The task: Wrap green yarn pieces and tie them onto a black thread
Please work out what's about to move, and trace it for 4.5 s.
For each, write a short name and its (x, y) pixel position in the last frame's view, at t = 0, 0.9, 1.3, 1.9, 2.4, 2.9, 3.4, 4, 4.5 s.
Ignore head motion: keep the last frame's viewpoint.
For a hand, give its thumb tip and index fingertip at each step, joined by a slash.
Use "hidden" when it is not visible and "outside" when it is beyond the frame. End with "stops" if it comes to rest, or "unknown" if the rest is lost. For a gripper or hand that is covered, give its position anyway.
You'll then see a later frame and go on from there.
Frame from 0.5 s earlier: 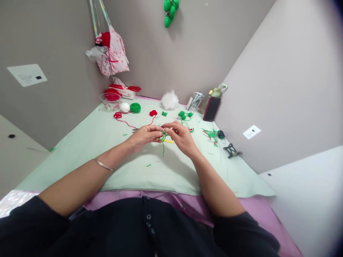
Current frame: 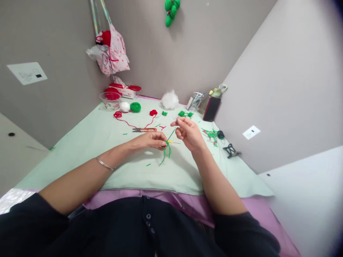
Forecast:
small green and red crochet piece: (166, 144) (154, 132) (156, 145) (154, 147) (156, 131) (157, 132) (159, 133) (142, 126) (142, 125)
orange thread snips: (145, 130) (143, 130) (142, 130) (150, 122) (173, 129) (164, 135) (165, 137) (167, 154) (167, 154)
left hand: (168, 145)/(166, 144) (159, 127)/(158, 128) (162, 154)/(162, 153) (162, 144)/(161, 145) (159, 132)/(158, 128) (161, 133)/(160, 129) (162, 135)/(162, 130) (150, 120)/(150, 118) (149, 118)/(148, 119)
right hand: (176, 120)/(177, 124) (174, 127)/(172, 128) (153, 133)/(149, 135) (151, 124)/(150, 125) (174, 135)/(169, 131) (166, 132)/(164, 141) (163, 131)/(163, 141) (166, 136)/(163, 138) (168, 135)/(166, 136)

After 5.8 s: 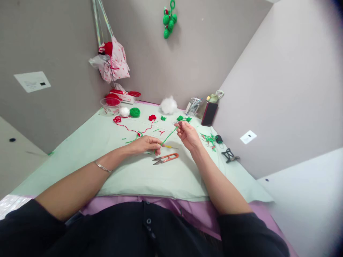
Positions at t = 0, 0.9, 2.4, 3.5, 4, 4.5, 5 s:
small green and red crochet piece: hidden (181, 132) (157, 137) (157, 139) (156, 136) (156, 133) (154, 131)
left hand: (163, 147)/(164, 150) (163, 144)/(162, 145) (161, 139)/(160, 138) (163, 140)/(163, 141) (161, 135)/(159, 137) (159, 134)/(159, 133) (158, 132)/(157, 131)
right hand: (180, 121)/(180, 123) (183, 134)/(183, 133) (168, 136)/(165, 137) (163, 141)/(158, 142) (165, 141)/(160, 143) (174, 144)/(175, 147) (182, 162)/(182, 162)

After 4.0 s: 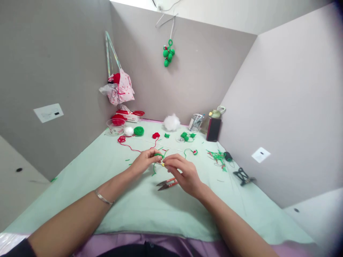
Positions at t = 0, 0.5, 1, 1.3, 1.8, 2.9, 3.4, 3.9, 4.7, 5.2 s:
small green and red crochet piece: (160, 157) (159, 154) (158, 151) (160, 152) (166, 158) (166, 161) (168, 164) (166, 163) (167, 165) (165, 163)
thin sewing needle: hidden hidden hidden hidden hidden hidden (173, 160) (173, 159) (169, 161) (181, 153)
left hand: (165, 157)/(163, 158) (163, 156)/(162, 154) (161, 154)/(160, 152) (162, 154)/(159, 149) (167, 161)/(163, 158) (169, 164)/(163, 161) (168, 164)/(168, 161) stops
right hand: (169, 165)/(164, 167) (179, 169)/(180, 172) (190, 191)/(189, 191) (180, 167)/(173, 164) (171, 160)/(168, 159) (168, 163)/(169, 159) (178, 155)/(175, 147) (177, 156)/(173, 158) (173, 159)/(170, 161) (168, 164)/(164, 161)

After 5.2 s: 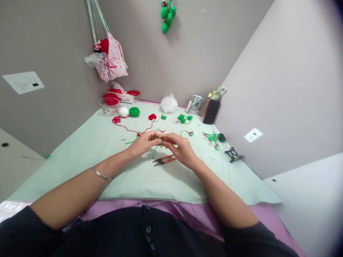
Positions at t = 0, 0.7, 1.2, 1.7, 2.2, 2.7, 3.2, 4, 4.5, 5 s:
thin sewing needle: (177, 132) (195, 121) (174, 133) (169, 139) (168, 140) (166, 140) (170, 136) (178, 130) (169, 140) (166, 143)
left hand: (164, 141)/(163, 141) (162, 146)/(159, 144) (165, 145)/(165, 142) (165, 143)/(166, 142) (166, 144)/(166, 143) (165, 144)/(165, 144) (165, 145)/(161, 145) (164, 143)/(162, 141) (164, 145)/(164, 142) (164, 148)/(164, 145)
right hand: (164, 142)/(160, 140) (197, 119)/(196, 122) (177, 133)/(175, 133) (172, 138)/(168, 140) (172, 139)/(168, 141) (167, 140)/(166, 141) (166, 140)/(164, 142) (180, 130)/(179, 130) (172, 139)/(168, 140) (170, 142)/(166, 144)

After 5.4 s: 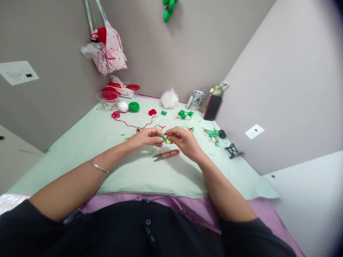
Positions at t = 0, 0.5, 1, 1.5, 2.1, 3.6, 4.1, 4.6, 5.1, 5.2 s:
small green and red crochet piece: (163, 138) (160, 137) (161, 142) (161, 137) (163, 135) (163, 145) (160, 145) (163, 139) stops
thin sewing needle: hidden hidden hidden (193, 115) (171, 132) hidden hidden (169, 134) stops
right hand: (167, 137)/(165, 137) (165, 139)/(161, 138) (172, 132)/(172, 134) (194, 117)/(193, 117) (174, 132)/(171, 133) (165, 139)/(161, 141) (187, 121)/(185, 124) (173, 133)/(171, 134) (172, 135)/(169, 137) (172, 135)/(169, 137)

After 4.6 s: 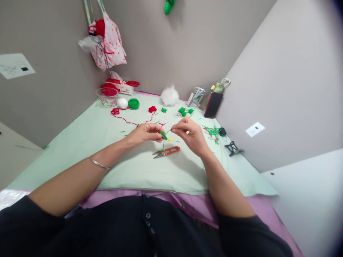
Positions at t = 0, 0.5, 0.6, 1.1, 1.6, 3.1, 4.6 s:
right hand: (173, 130)/(171, 131) (172, 132)/(169, 134) (173, 132)/(170, 135) (172, 133)/(169, 135) (171, 132)/(168, 133) (193, 114)/(190, 121) (169, 133)/(167, 134)

